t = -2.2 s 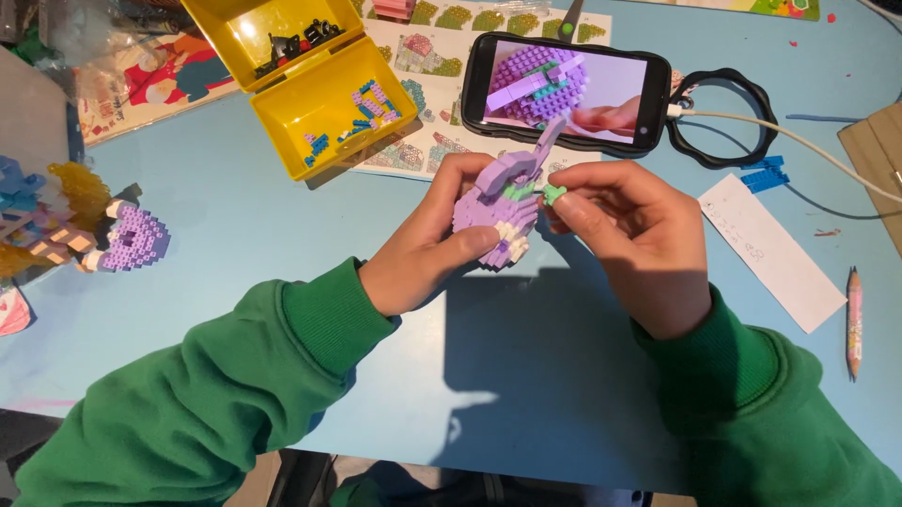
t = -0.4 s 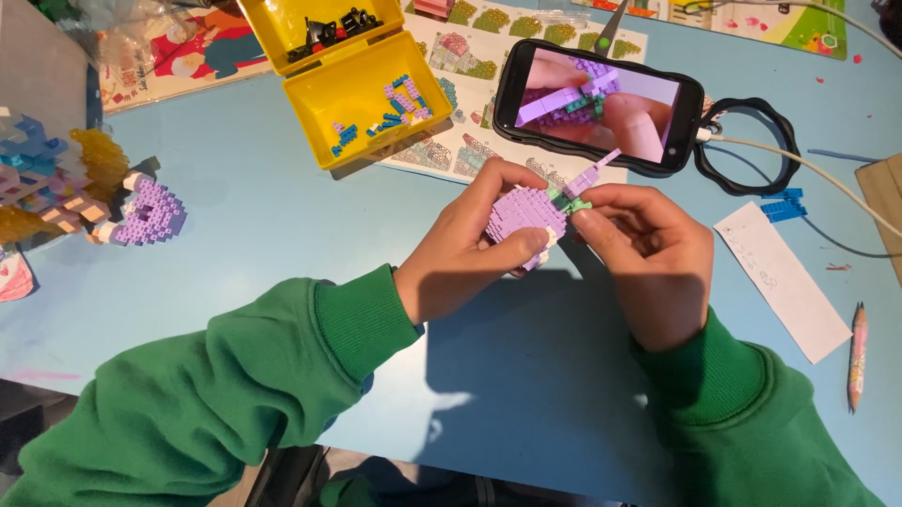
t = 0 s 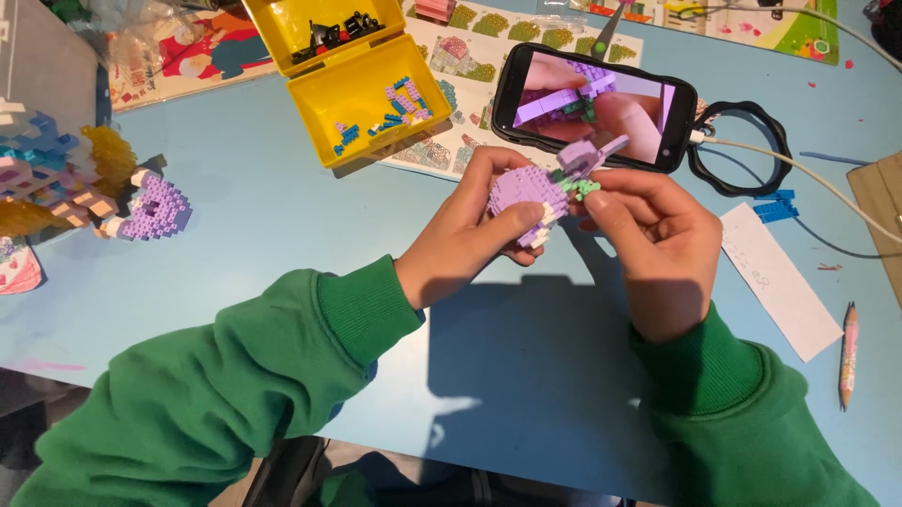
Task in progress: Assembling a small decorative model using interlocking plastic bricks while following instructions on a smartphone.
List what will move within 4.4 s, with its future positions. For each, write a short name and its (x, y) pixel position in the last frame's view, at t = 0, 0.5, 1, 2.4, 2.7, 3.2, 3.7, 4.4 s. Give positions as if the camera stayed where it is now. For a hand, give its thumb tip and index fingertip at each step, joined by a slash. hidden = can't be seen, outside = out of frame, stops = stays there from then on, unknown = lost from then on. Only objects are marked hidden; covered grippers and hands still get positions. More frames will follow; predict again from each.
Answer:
purple brick bunny head: (530, 200) (582, 179) (572, 185) (562, 190) (565, 189) (563, 202) (565, 208) (560, 201)
small green brick flower: (586, 187) (636, 160) (619, 168) (605, 185) (617, 167) (609, 175) (610, 181) (612, 184)
left hand: (538, 207)/(527, 176) (589, 183)/(577, 151) (581, 187)/(565, 162) (571, 206)/(552, 173) (564, 189)/(554, 161) (538, 179)/(596, 195) (545, 188)/(600, 203) (549, 204)/(558, 170)
right hand: (595, 199)/(594, 180) (655, 166)/(656, 145) (628, 179)/(635, 163) (616, 191)/(620, 179) (613, 190)/(633, 153) (625, 189)/(627, 154) (610, 193)/(620, 170) (638, 184)/(624, 173)

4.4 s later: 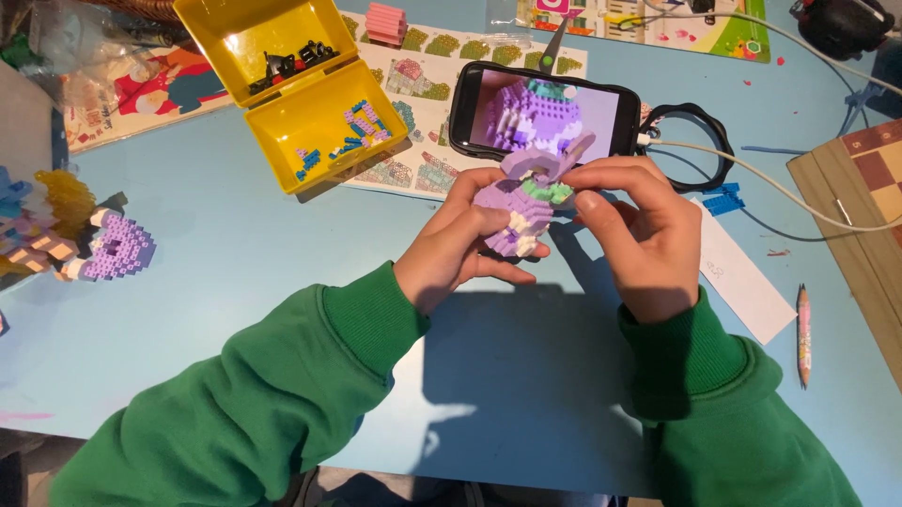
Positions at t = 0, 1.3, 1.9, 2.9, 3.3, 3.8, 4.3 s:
purple brick bunny head: (516, 211) (514, 225) (529, 221) (506, 209) (487, 210) (481, 205) (483, 202)
small green brick flower: (560, 193) (556, 204) (560, 193) (516, 178) (490, 177) (485, 169) (488, 166)
left hand: (505, 216)/(512, 181) (513, 234)/(508, 195) (505, 212)/(525, 188) (489, 204)/(518, 163) (490, 193)/(492, 167) (493, 177)/(490, 173) (483, 172)/(487, 173)
right hand: (584, 191)/(570, 182) (572, 196)/(564, 193) (573, 192)/(570, 184) (573, 194)/(554, 182) (527, 228)/(528, 198) (527, 227)/(521, 203) (528, 227)/(519, 204)

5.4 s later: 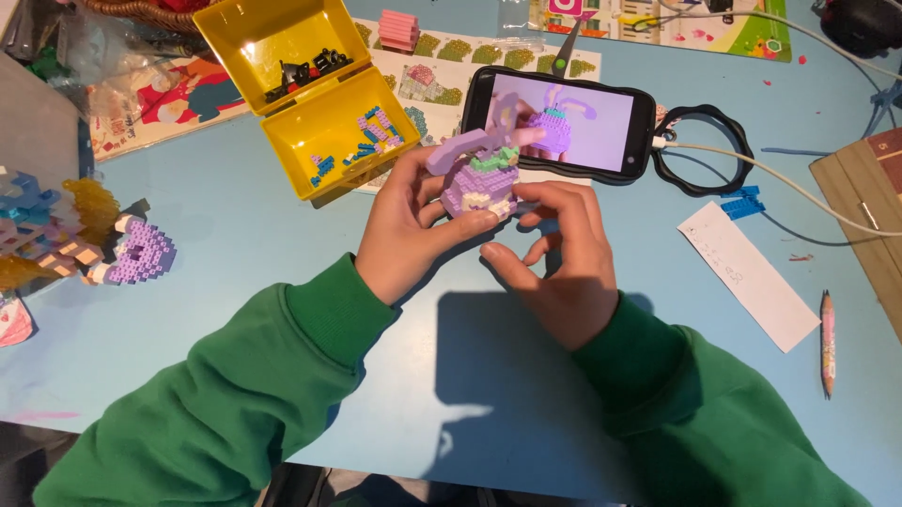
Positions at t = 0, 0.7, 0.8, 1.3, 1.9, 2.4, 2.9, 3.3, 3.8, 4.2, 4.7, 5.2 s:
purple brick bunny head: (481, 186) (511, 188) (504, 185) (496, 170) (509, 189) (502, 189) (500, 190) (492, 195) (496, 204) (492, 205) (492, 204) (488, 191)
small green brick flower: (509, 155) (501, 141) (500, 139) (493, 128) (529, 149) (527, 156) (522, 156) (510, 168) (518, 195) (510, 213) (506, 222) (509, 204)
left hand: (495, 219)/(459, 148) (504, 226)/(483, 155) (497, 222)/(474, 152) (499, 232)/(457, 151) (482, 214)/(483, 182) (473, 215)/(477, 174) (475, 214)/(476, 174) (467, 214)/(467, 180) (475, 222)/(482, 157) (466, 232)/(483, 160) (460, 231)/(480, 153) (463, 217)/(474, 140)
right hand: (489, 245)/(522, 185) (532, 223)/(520, 170) (523, 219)/(518, 170) (501, 242)/(531, 161) (527, 220)/(519, 168) (517, 224)/(527, 163) (518, 227)/(530, 164) (511, 235)/(525, 169) (517, 234)/(524, 172) (514, 243)/(524, 174) (516, 240)/(523, 174) (515, 225)/(521, 159)

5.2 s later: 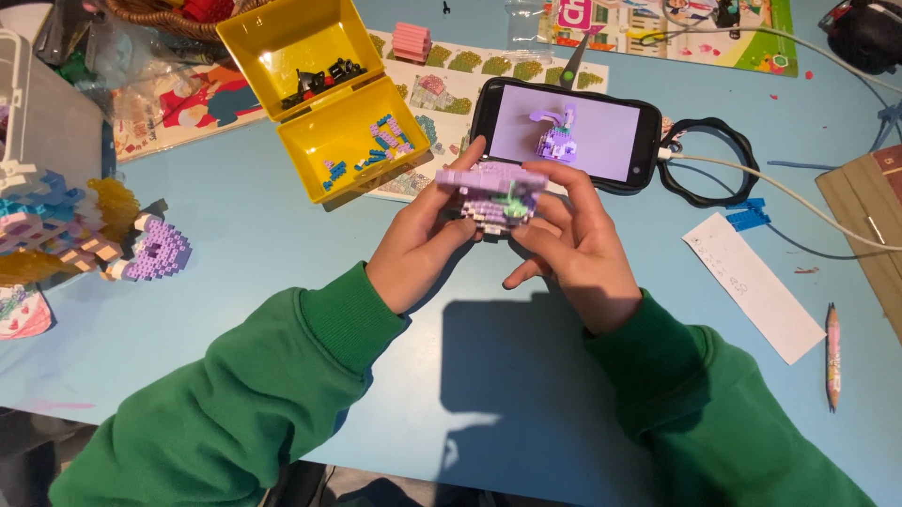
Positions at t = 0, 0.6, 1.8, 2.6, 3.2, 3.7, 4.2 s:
purple brick bunny head: (495, 196) (508, 180) (471, 178) (467, 192) stops
small green brick flower: (514, 208) (525, 144) (488, 152) (477, 194) stops
purple brick body with white feet: (158, 249) (158, 249) (158, 249) (158, 249) (158, 249) (540, 284) (573, 254)
left hand: (470, 221)/(482, 146) (485, 221)/(480, 163) (449, 206)/(440, 156) (407, 233)/(407, 190) (204, 292)/(161, 270) (567, 398)/(540, 287) (541, 285)/(551, 252)
right hand: (521, 229)/(528, 165) (539, 210)/(531, 164) (527, 237)/(512, 188) (516, 247)/(502, 212) (521, 248)/(500, 227) (568, 247)/(546, 235) (573, 304)/(581, 216)

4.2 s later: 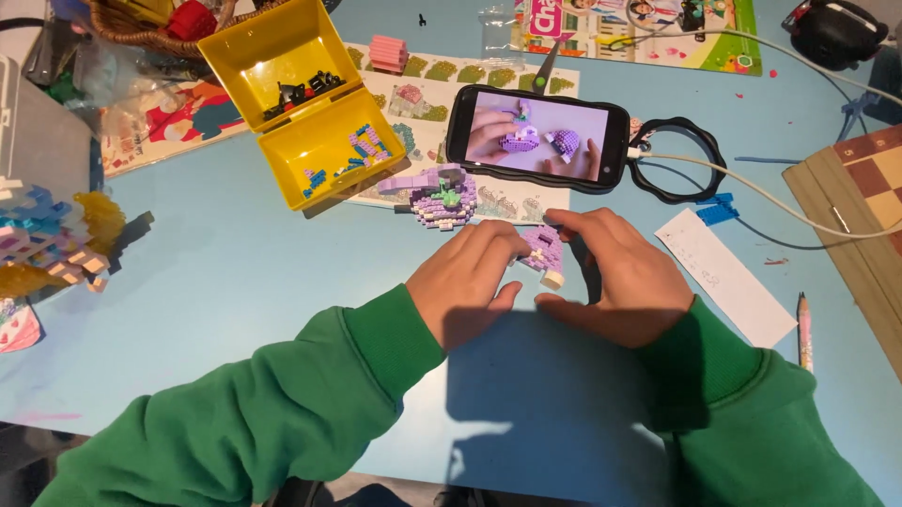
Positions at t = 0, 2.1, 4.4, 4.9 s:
purple brick body with white feet: (543, 251) (532, 241) (539, 228) (528, 230)
left hand: (517, 283)/(525, 250) (506, 259)/(512, 237) unknown
right hand: (548, 301)/(553, 215) (693, 289)/(723, 239) (530, 241)/(533, 198) (722, 220)/(724, 194)

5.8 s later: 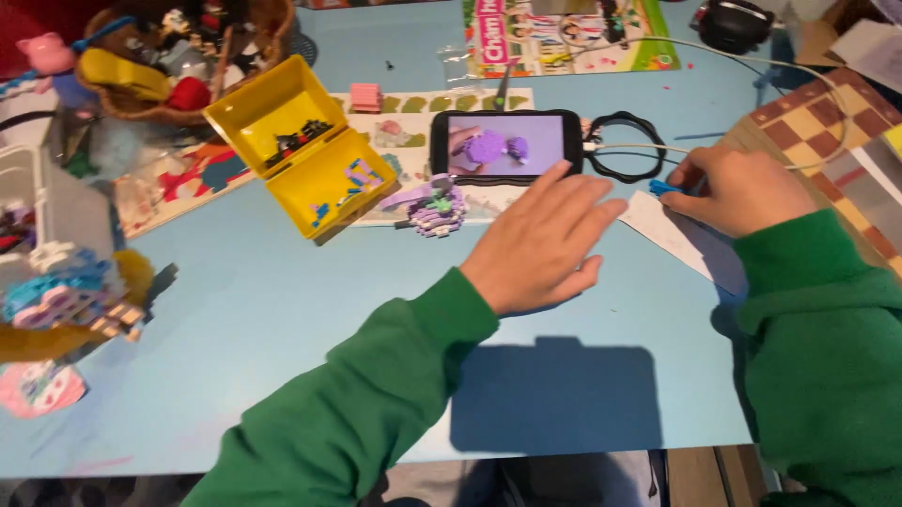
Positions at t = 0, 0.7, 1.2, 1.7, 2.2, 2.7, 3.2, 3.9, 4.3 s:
flat blue brick piece: (664, 189) (628, 150) (353, 172) stops
left hand: (599, 253)/(616, 202) (487, 293)/(497, 280) (471, 283)/(477, 284) (399, 284)/(392, 261) (326, 169)/(326, 149) (326, 188)/(325, 169) (423, 251)/(414, 247) (449, 234)/(415, 192) (457, 221)/(421, 181)
right hand: (666, 198)/(684, 188) (612, 169)/(631, 156) (351, 160)/(358, 156) (561, 170)/(558, 166) (554, 213)/(549, 212) (538, 241)/(541, 200) (534, 247)/(536, 204) (531, 254)/(533, 205) (533, 256)/(532, 209)

